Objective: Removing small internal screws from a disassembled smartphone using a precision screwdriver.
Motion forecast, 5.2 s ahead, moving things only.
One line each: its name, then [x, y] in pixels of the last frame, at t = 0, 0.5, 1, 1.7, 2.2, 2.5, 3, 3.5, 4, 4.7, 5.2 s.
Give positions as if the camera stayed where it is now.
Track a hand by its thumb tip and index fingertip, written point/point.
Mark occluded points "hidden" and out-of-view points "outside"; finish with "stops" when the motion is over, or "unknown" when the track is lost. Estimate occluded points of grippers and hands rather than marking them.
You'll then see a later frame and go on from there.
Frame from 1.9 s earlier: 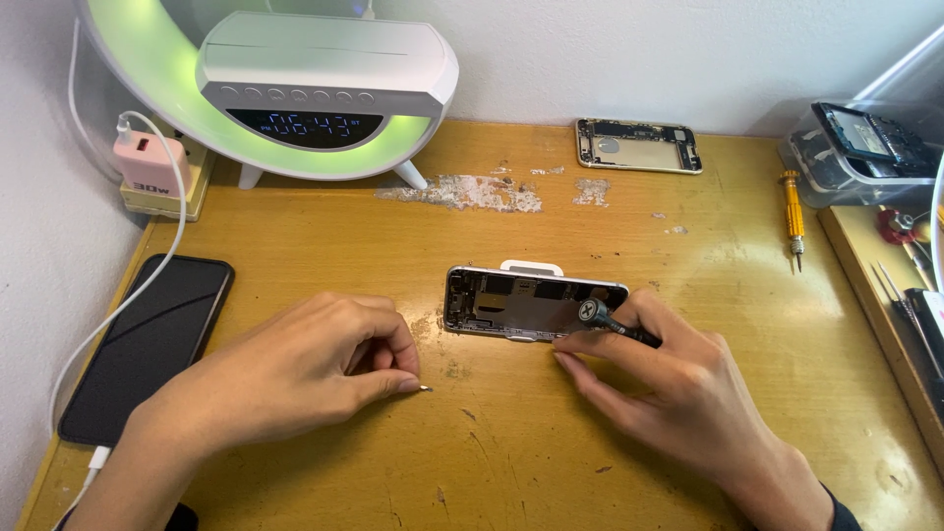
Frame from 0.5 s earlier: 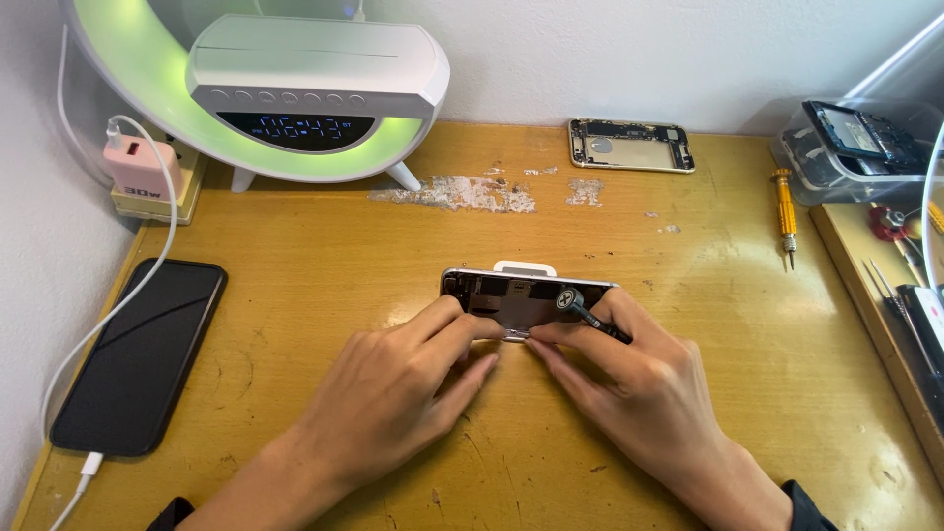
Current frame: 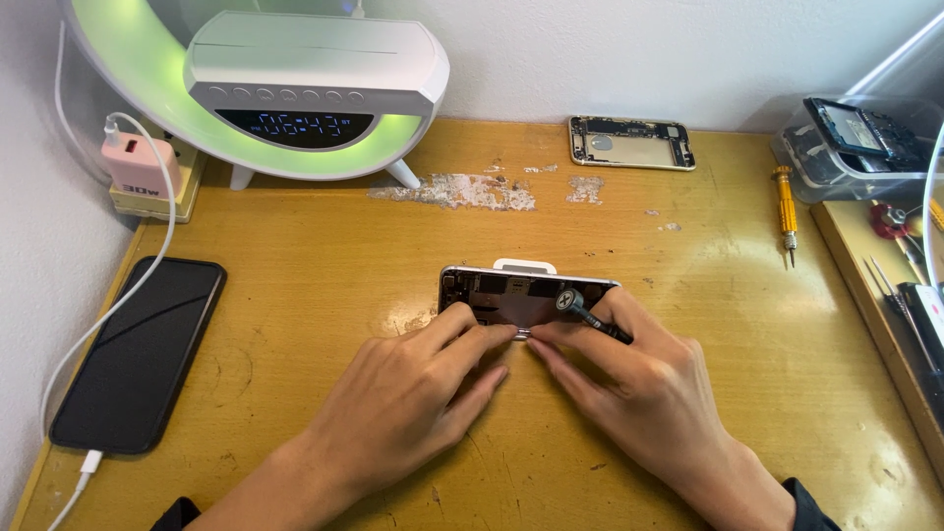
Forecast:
black precision screwdriver: [596, 320] [597, 327] [602, 327] [771, 262] [688, 232] [702, 231] [684, 233] stops
left hand: [503, 372]/[508, 334] [501, 373]/[507, 332] [502, 371]/[506, 335] [502, 365]/[510, 336] [475, 319]/[475, 251] [461, 311]/[482, 259] [463, 317]/[484, 283] [460, 317]/[486, 291] stops
right hand: [540, 346]/[537, 328] [538, 348]/[538, 331] [545, 348]/[547, 335] [747, 245]/[766, 172] [653, 226]/[680, 177] [662, 223]/[741, 163] [647, 230]/[713, 180] [646, 229]/[710, 184] [652, 228]/[714, 188] stops

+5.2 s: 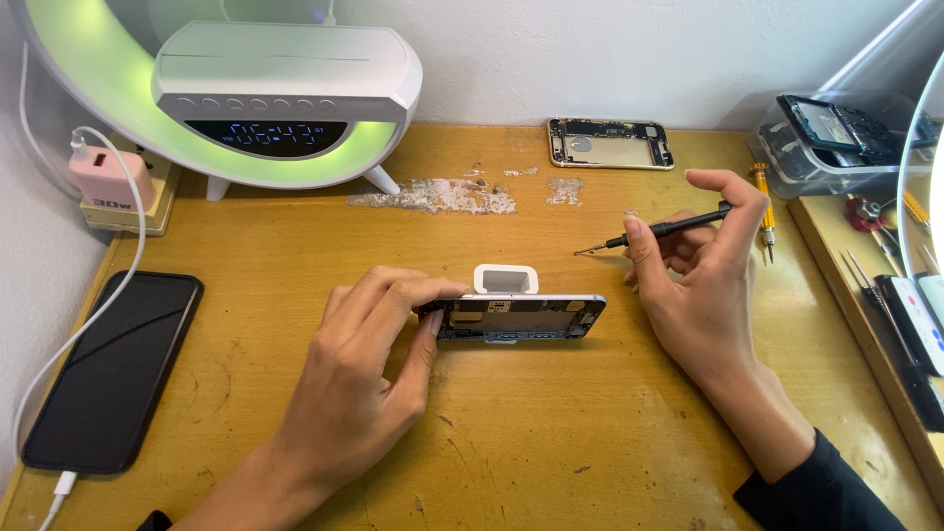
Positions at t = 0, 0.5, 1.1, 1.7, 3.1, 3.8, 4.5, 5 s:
black precision screwdriver: [664, 229] [665, 229] [708, 221] [621, 310] [620, 347] [620, 350] [640, 319] [636, 299]
left hand: [438, 322]/[464, 292] [438, 319]/[462, 282] [436, 312]/[461, 258] [512, 380]/[498, 338] [501, 378]/[499, 375] [504, 378]/[502, 375] [503, 372]/[493, 374] [493, 354]/[494, 355]
right hand: [630, 225]/[688, 188] [631, 224]/[690, 188] [674, 208]/[750, 173] [584, 311]/[650, 251] [574, 352]/[661, 289] [570, 357]/[658, 300] [602, 315]/[612, 300] [594, 307]/[640, 254]

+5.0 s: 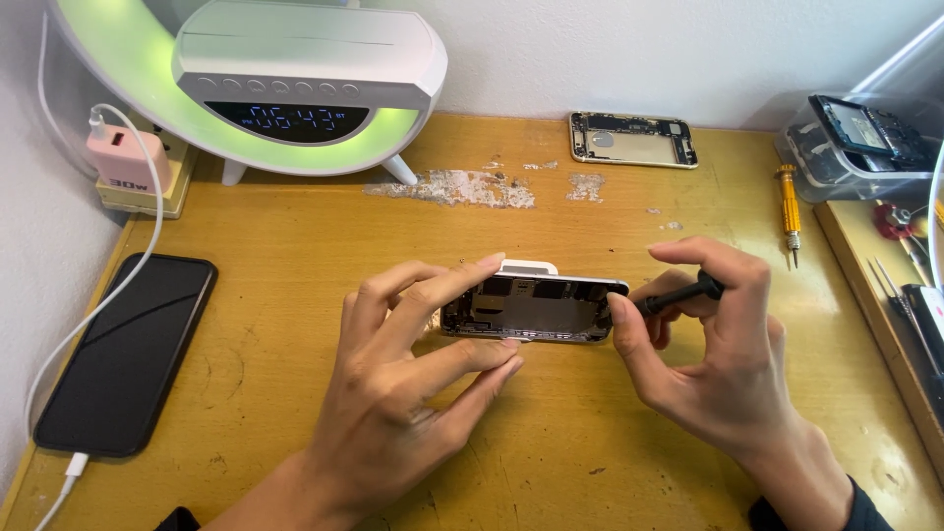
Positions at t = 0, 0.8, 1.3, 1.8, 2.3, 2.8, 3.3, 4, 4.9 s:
black precision screwdriver: [661, 301] [657, 300] [619, 269] [616, 278] [640, 309] [613, 339] [607, 343] stops
left hand: [514, 352]/[515, 353] [507, 356]/[502, 361] [507, 354]/[499, 361] [508, 359]/[502, 360] [507, 362]/[500, 357] [513, 368]/[504, 359] [513, 376]/[494, 367] stops
right hand: [616, 307]/[668, 254] [612, 307]/[657, 258] [602, 250]/[569, 223] [596, 241]/[576, 216] [588, 301]/[667, 233] [555, 343]/[651, 276] [550, 347]/[636, 284] [547, 343]/[630, 284] [546, 345]/[626, 285]

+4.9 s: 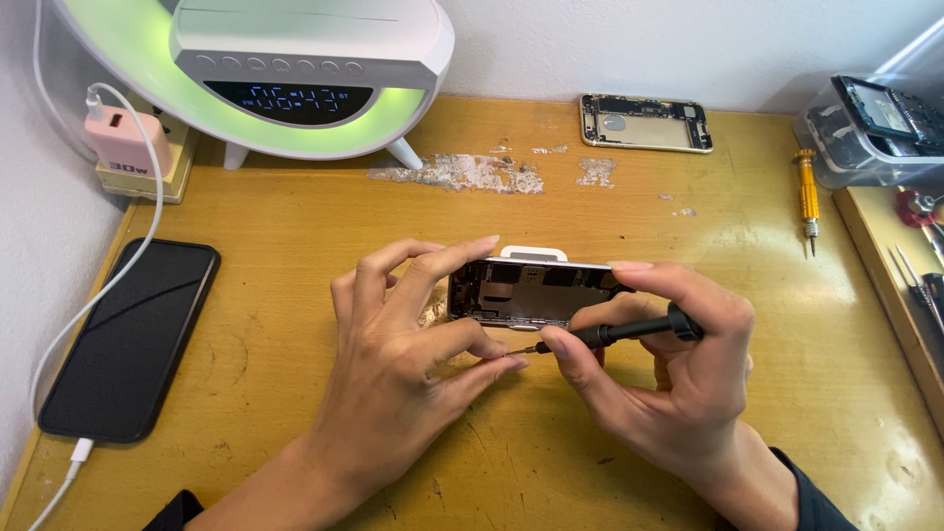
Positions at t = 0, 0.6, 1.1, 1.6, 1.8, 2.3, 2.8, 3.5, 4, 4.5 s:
black precision screwdriver: [614, 333] [632, 309] [638, 283] [638, 283] [640, 283] [636, 284] [647, 281] [620, 303] [623, 302] [646, 278]
left hand: [525, 366]/[495, 358] [523, 360]/[492, 361] [517, 352]/[491, 361] [517, 351]/[491, 360] [517, 352]/[491, 360] [516, 352]/[491, 360] [531, 361]/[511, 355] [528, 363]/[526, 359] stops
right hand: [556, 334]/[641, 272] [579, 298]/[654, 248] [595, 271]/[646, 222] [594, 272]/[649, 221] [597, 269]/[652, 221] [592, 273]/[646, 226] [596, 271]/[659, 222] [571, 297]/[633, 239] [574, 293]/[636, 238] [598, 267]/[654, 219]

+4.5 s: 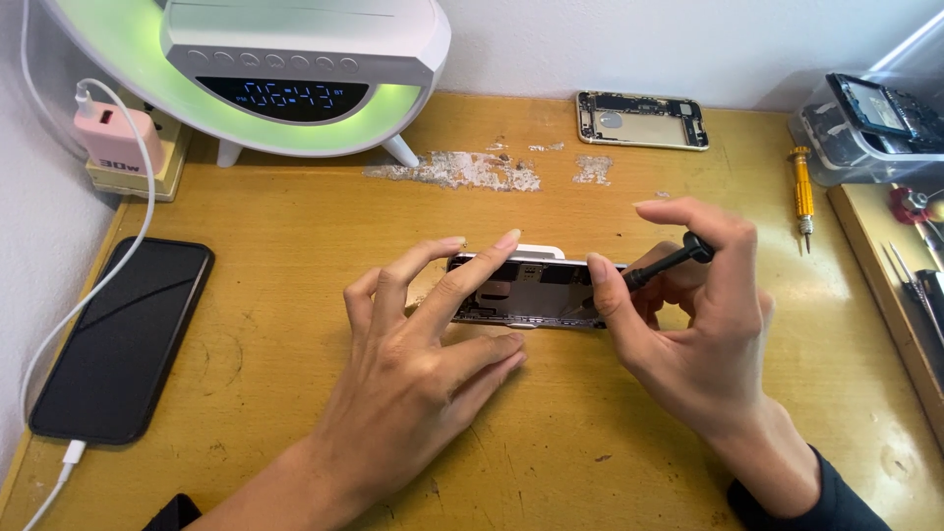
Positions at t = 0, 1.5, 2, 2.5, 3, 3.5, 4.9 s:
black precision screwdriver: [645, 274] [622, 244] [609, 254] [627, 288] [608, 328] [605, 335] [616, 315]
left hand: [523, 351]/[518, 354] [519, 355]/[512, 357] [523, 359]/[512, 360] [528, 377]/[496, 360] [524, 367]/[486, 366] stops
right hand: [596, 263]/[652, 216] [611, 239]/[581, 188] [592, 222]/[568, 183] [579, 277]/[645, 217] [555, 322]/[629, 265] [546, 330]/[626, 277] [567, 303]/[639, 253]

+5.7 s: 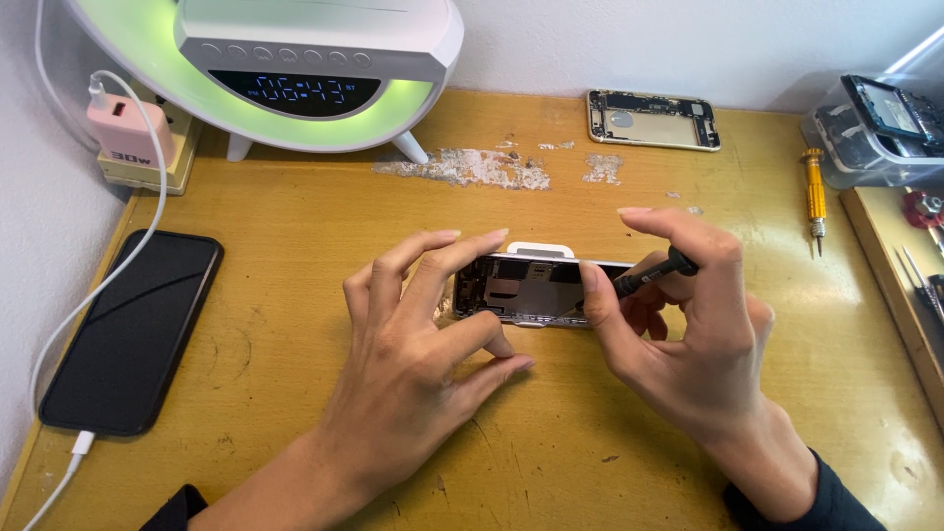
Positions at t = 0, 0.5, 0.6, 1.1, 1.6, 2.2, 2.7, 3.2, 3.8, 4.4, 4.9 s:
black precision screwdriver: [636, 282] [633, 282] [632, 281] [639, 279] [633, 282] [616, 266] [592, 255] [594, 259] [601, 321] stops
right hand: [592, 265]/[641, 224] [591, 266]/[636, 225] [591, 267]/[637, 223] [596, 263]/[646, 220] [595, 266]/[640, 224] [581, 259]/[599, 208] [595, 213]/[557, 172] [591, 207]/[564, 173] [550, 316]/[613, 249] [554, 315]/[620, 255] [552, 315]/[617, 259]

